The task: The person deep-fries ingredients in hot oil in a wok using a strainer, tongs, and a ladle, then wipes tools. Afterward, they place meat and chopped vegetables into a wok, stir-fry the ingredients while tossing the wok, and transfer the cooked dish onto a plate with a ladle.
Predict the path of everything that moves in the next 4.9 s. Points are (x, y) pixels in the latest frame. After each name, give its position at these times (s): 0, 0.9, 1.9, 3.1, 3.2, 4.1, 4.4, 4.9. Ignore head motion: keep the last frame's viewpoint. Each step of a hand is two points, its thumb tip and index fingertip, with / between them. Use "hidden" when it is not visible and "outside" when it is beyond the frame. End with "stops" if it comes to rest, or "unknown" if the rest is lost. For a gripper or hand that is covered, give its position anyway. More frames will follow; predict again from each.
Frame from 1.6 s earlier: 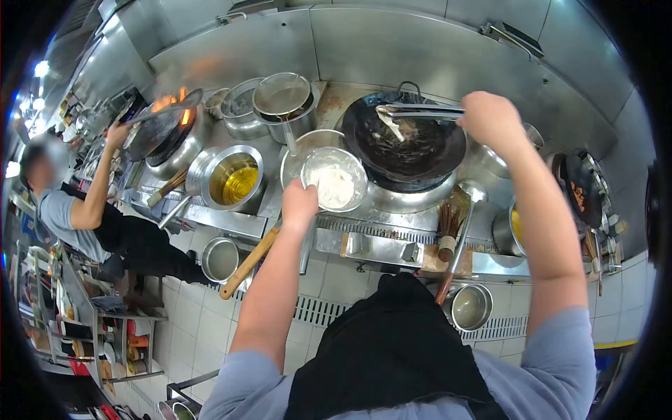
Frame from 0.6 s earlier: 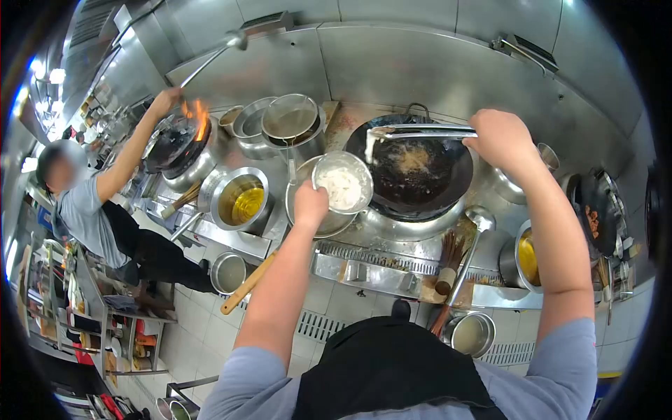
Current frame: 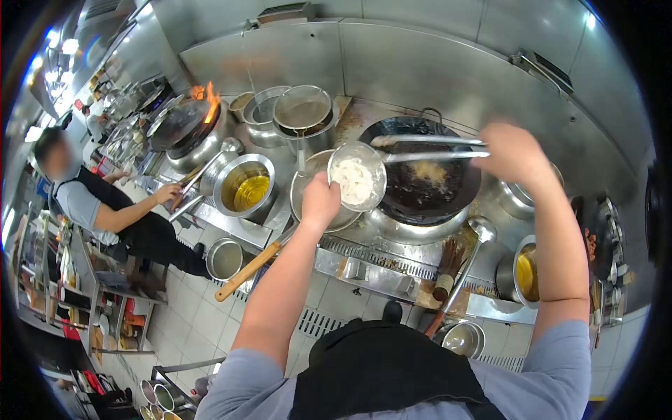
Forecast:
steel batter bowl: (357, 176) (351, 180) (329, 187) (361, 171) (369, 170) (385, 168) (385, 168) (397, 170)
metal tongs: (433, 147) (463, 125) (414, 131) (466, 190) (468, 186) (479, 166) (462, 189) (449, 185)
battered food pieces: (355, 182) (352, 187) (333, 193) (363, 178) (370, 177) (387, 175) (387, 181) (395, 182)
left hand: (333, 183)/(331, 184) (326, 186)/(327, 188) (304, 189)/(301, 190) (339, 173)/(335, 172) (349, 171)/(345, 170) (366, 165)/(360, 165) (363, 163)/(362, 162) (377, 168)/(374, 164)
right hand: (482, 160)/(489, 152) (500, 146)/(509, 142) (456, 142)/(464, 135) (491, 215)/(504, 207) (497, 211)/(510, 203) (510, 192)/(522, 185) (495, 211)/(507, 206) (481, 203)/(492, 199)

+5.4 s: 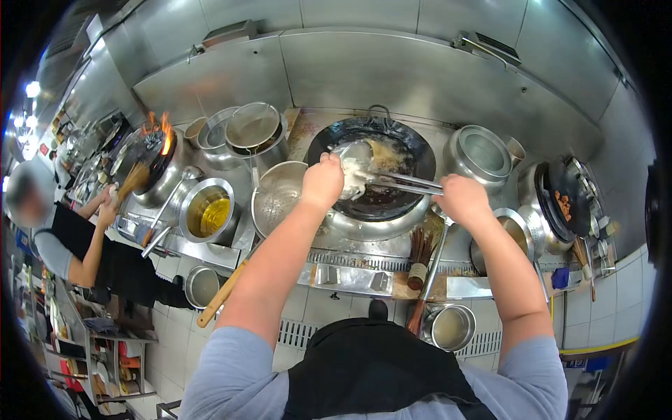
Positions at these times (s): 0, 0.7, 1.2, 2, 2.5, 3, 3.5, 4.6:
steel batter bowl: (352, 169) (342, 160) (342, 153) (282, 153) (234, 249) (256, 323) outside outside
metal tongs: (404, 183) (426, 160) (398, 174) (383, 138) (435, 267) (338, 270) hidden hidden
battered food pieces: (355, 176) (347, 167) (378, 158) stops
left hand: (333, 170)/(330, 165) (324, 160)/(320, 157) (323, 155)/(319, 152) (259, 166)/(256, 164) (212, 271)/(218, 276) (243, 348)/(245, 343) outside unknown
right hand: (438, 198)/(447, 190) (458, 182)/(472, 174) (433, 195)/(446, 183) (408, 160)/(422, 162) (461, 290)/(464, 270) (349, 267)/(351, 268) (342, 276)/(342, 264) unknown

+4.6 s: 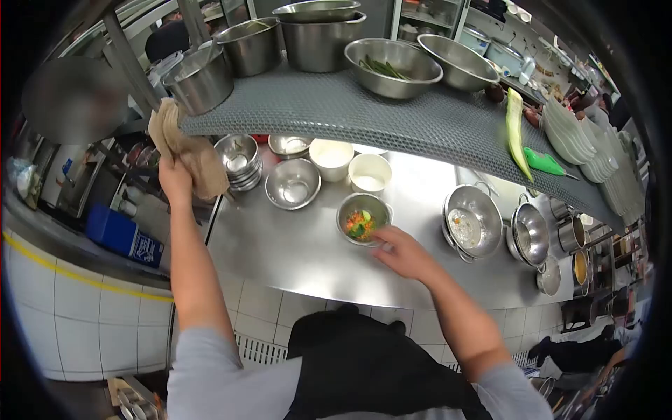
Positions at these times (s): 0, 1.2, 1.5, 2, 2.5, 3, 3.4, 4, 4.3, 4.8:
small steel bowl: (363, 218) (363, 218) (368, 219) (357, 224) (385, 308) (317, 411) outside (401, 413) (409, 412) (400, 413)
chopped vegetables: (360, 225) (360, 225) (364, 225) (350, 229) (377, 308) (311, 404) outside (395, 408) (402, 407) (393, 409)
left hand: (178, 152)/(169, 147) (253, 231)/(249, 223) (350, 215)/(338, 212) (336, 215)/(328, 218) (374, 284)/(366, 284) (320, 400)/(316, 394) (457, 388)/(465, 372) (522, 14)/(519, 10) (521, 8)/(525, 10) (523, 6)/(525, 8)
right hand: (374, 254)/(371, 234) (378, 271)/(370, 245) (379, 270)/(373, 249) (389, 334)/(398, 325) (333, 407)/(342, 406) outside outside outside/(401, 415) stops

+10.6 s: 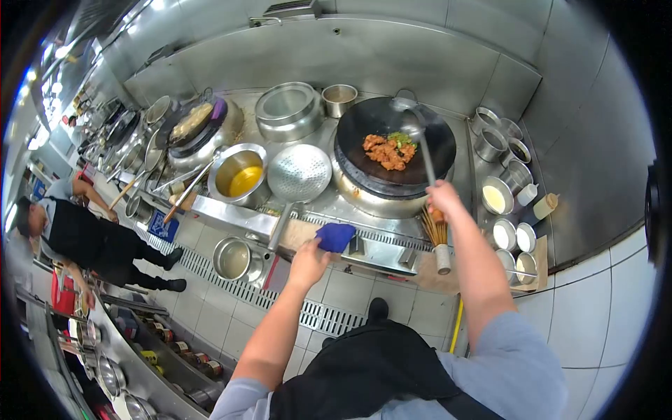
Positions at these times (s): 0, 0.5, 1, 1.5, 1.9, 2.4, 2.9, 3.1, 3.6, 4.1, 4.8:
fried meat pieces: (387, 152) (387, 152) (387, 152) (387, 152) (387, 152) (387, 152) (373, 156) (386, 148) (386, 154) (381, 152) (381, 150)
long steel ladle with wooden grip: (425, 155) (443, 153) (392, 147) (260, 182) (269, 155) (436, 156) (403, 175) (417, 161) (419, 184) (432, 199) (423, 183)
blue cloth: (336, 237) (340, 235) (296, 226) (277, 253) (284, 248) (345, 210) (376, 187) (375, 188) (377, 194) (394, 199) (390, 191)
black stir-fry wok: (396, 141) (396, 141) (396, 141) (396, 141) (396, 141) (396, 141) (394, 143) (395, 145) (394, 149) (390, 155) (390, 148)
left hand: (324, 255)/(315, 242) (346, 246)/(334, 235) (274, 217)/(286, 212) (259, 247)/(282, 238) (278, 239)/(293, 238) (337, 192)/(354, 206) (374, 171)/(383, 182) (377, 172)/(381, 180) (377, 184)/(381, 189) (387, 184)/(391, 189) (385, 184)/(390, 190)
right hand: (429, 190)/(430, 191) (473, 223)/(475, 206) (415, 209)/(410, 197) (281, 202)/(282, 201) (293, 175)/(289, 176) (432, 198)/(433, 192) (422, 223)/(424, 212) (428, 204)/(431, 191) (454, 237)/(453, 215) (491, 250)/(481, 228) (472, 226)/(462, 200)

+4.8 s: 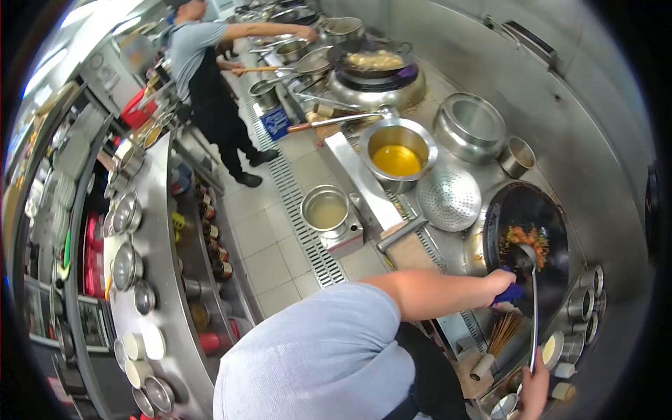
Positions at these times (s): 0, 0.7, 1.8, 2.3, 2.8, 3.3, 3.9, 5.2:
fried meat pieces: (525, 244) (536, 240) (560, 228) (541, 252) (559, 235) (548, 244) (552, 234) (464, 269)
long steel ladle with wooden grip: (533, 310) (529, 338) (548, 294) (532, 338) (541, 313) (539, 296) (537, 318) (485, 359)
blue cloth: (509, 292) (512, 281) (477, 303) (500, 296) (486, 302) (476, 310) (481, 310) (406, 363)
black stir-fry wok: (530, 247) (539, 245) (526, 254) (533, 252) (528, 258) (526, 262) (526, 259) (451, 290)
left hand: (512, 283)/(509, 290) (516, 275)/(514, 280) (491, 294)/(489, 296) (510, 283)/(510, 292) (491, 298)/(490, 299) (487, 302)/(487, 303) (491, 300)/(491, 304) (413, 356)/(411, 359)
right hand: (528, 372)/(541, 348) (513, 406)/(530, 383) (526, 359)/(542, 338) (520, 398)/(535, 376) (524, 376)/(538, 355) (516, 363)/(534, 341) (512, 379)/(530, 361) (496, 406)/(486, 385)

